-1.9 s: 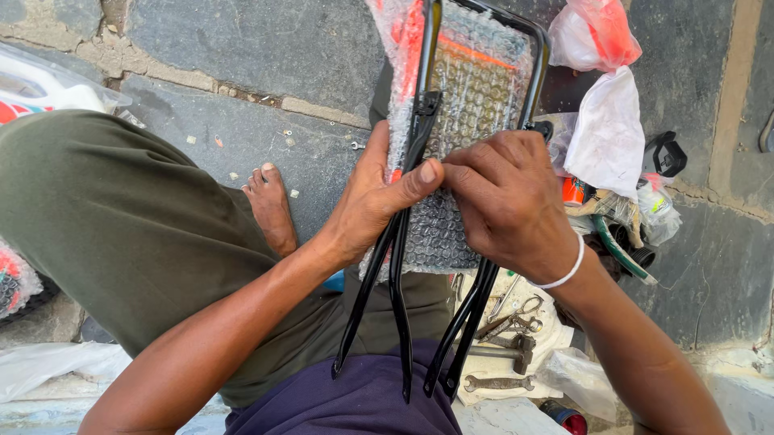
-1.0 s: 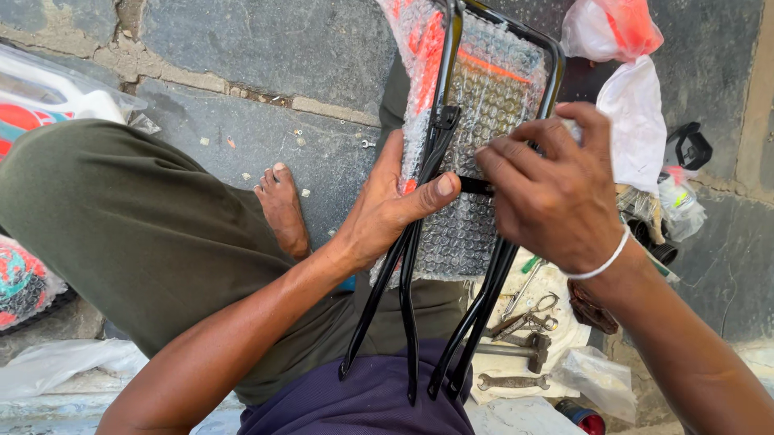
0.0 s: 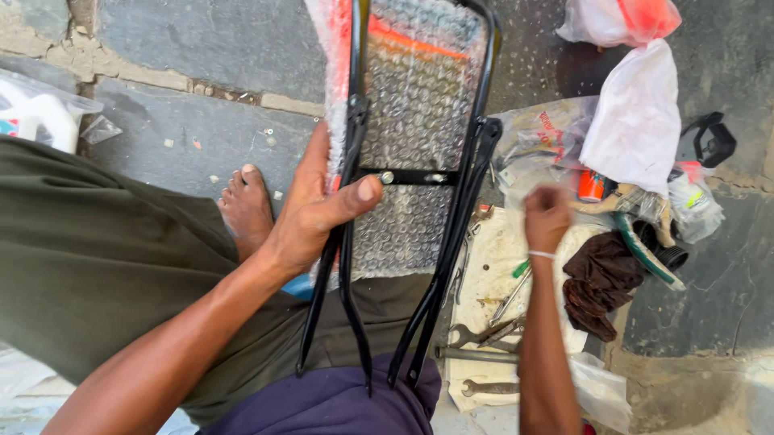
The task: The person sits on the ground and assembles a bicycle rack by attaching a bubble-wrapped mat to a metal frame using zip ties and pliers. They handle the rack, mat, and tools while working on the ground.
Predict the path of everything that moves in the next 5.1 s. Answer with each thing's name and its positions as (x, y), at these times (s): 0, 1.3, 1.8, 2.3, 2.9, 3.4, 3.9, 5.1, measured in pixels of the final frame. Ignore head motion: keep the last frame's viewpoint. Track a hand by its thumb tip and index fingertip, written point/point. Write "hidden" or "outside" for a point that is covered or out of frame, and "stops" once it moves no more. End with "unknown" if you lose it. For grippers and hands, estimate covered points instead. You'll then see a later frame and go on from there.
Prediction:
black metal bicycle rack with bubble-wrapped mat: (409, 151) (380, 164) (387, 169) (371, 60) (226, 47) (294, 72) (253, 35) (250, 18)
pink-handled pliers: hidden hidden hidden (452, 273) (452, 273) (452, 273) (490, 233) (379, 156)
left hand: (371, 183)/(363, 115) (352, 210)/(359, 133) (354, 217)/(359, 131) (261, 263)/(249, 3) outside/(90, 2) (238, 38)/(241, 40) outside outside
right hand: (532, 193)/(537, 190) (454, 213)/(444, 183) (440, 204)/(444, 183) (428, 146)/(474, 28) (523, 184)/(524, 179) (462, 250)/(462, 254) (492, 247)/(494, 237) (367, 200)/(364, 187)

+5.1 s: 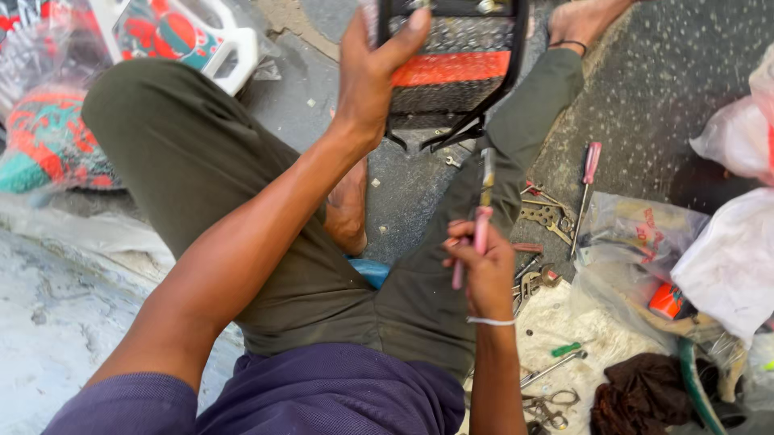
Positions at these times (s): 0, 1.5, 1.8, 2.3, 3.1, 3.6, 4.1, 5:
black metal bicycle rack with bubble-wrapped mat: (450, 63) (461, 57) (472, 63) (462, 65) (464, 76) (462, 75) (461, 73) (468, 74)
pink-handled pliers: (483, 211) (437, 187) (428, 170) (437, 165) (434, 171) (440, 168) (430, 175) (441, 175)
left hand: (418, 23)/(414, 19) (431, 24)/(417, 19) (439, 34)/(425, 30) (429, 33)/(421, 29) (427, 43)/(418, 52) (426, 39)/(412, 50) (424, 39)/(413, 45) (437, 45)/(428, 39)
right hand: (453, 245)/(456, 232) (431, 222)/(436, 203) (417, 203)/(428, 182) (423, 203)/(438, 172) (418, 201)/(431, 178) (429, 204)/(446, 178) (413, 207)/(425, 181) (433, 211)/(446, 185)

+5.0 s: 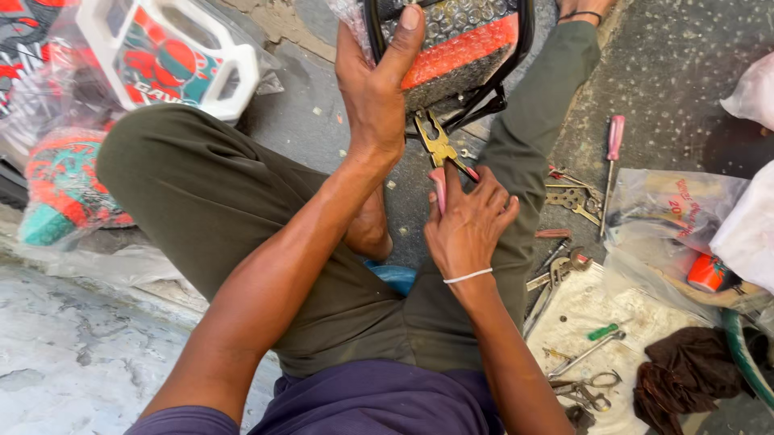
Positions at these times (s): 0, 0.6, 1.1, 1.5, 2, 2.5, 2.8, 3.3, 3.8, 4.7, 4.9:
black metal bicycle rack with bubble-wrapped mat: (450, 48) (443, 43) (446, 47) (441, 46) (447, 51) (443, 48) (440, 48) (442, 51) (433, 47) (451, 63) (452, 69)
pink-handled pliers: (444, 160) (446, 159) (428, 172) (435, 159) (430, 167) (436, 159) (436, 151) (425, 167) (464, 155) (470, 162) (458, 176)
left hand: (407, 23)/(399, 15) (392, 11)/(386, 18) (396, 20)/(390, 14) (392, 19)/(385, 18) (399, 25)/(390, 16) (393, 24)/(382, 13) (391, 22)/(380, 12) (398, 22)/(388, 11) (383, 19)/(377, 18) (415, 38)/(403, 21) (413, 39)/(405, 25)
right hand: (441, 199)/(451, 168) (439, 201)/(452, 170) (419, 200)/(409, 181) (428, 198)/(441, 162) (425, 190)/(422, 174) (427, 196)/(442, 164) (434, 184)/(445, 153) (418, 205)/(396, 204) (444, 194)/(462, 161) (452, 203)/(472, 173) (441, 201)/(437, 177)

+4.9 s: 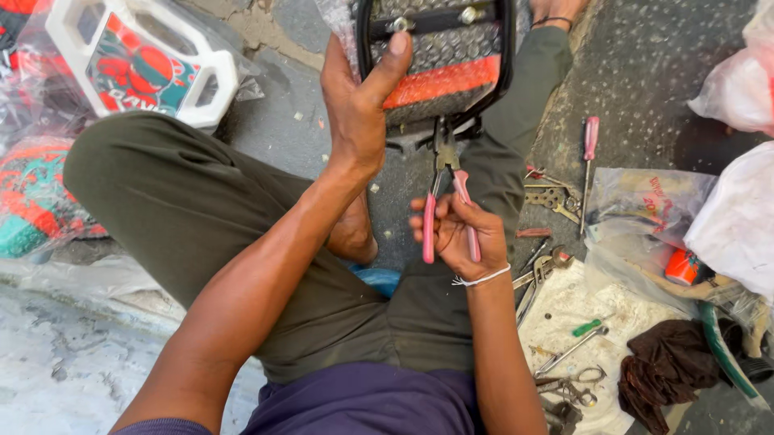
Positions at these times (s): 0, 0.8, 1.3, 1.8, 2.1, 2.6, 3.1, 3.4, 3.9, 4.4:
black metal bicycle rack with bubble-wrapped mat: (435, 70) (431, 61) (431, 65) (433, 64) (434, 65) (428, 65) (426, 57) (418, 57) (410, 58) (408, 55)
pink-handled pliers: (446, 175) (443, 173) (451, 166) (458, 159) (449, 168) (455, 159) (442, 177) (449, 160) (432, 172) (436, 163)
left hand: (395, 41)/(388, 27) (388, 38)/(380, 24) (390, 40)/(382, 25) (392, 39)/(383, 28) (393, 38)/(384, 25) (390, 40)/(380, 32) (390, 31)/(377, 14) (383, 36)/(371, 18) (369, 34)/(365, 19) (364, 38)/(354, 16)

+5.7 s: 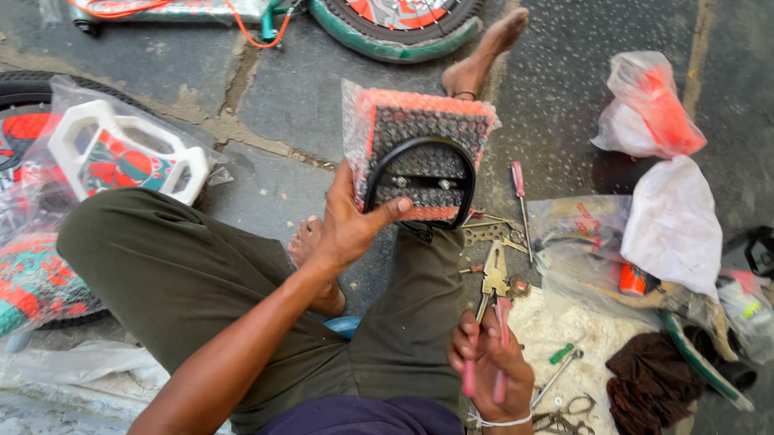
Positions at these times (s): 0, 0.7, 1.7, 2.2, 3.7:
black metal bicycle rack with bubble-wrapped mat: (417, 163) (429, 246) (423, 239) stops
pink-handled pliers: (492, 304) (500, 327) (485, 319) stops
left hand: (409, 200)/(384, 152) (458, 279)/(438, 233) (453, 280)/(442, 237) stops
right hand: (500, 344)/(492, 332) (499, 368)/(510, 331) (484, 371)/(488, 336) (493, 367)/(499, 329) (488, 367)/(496, 337)

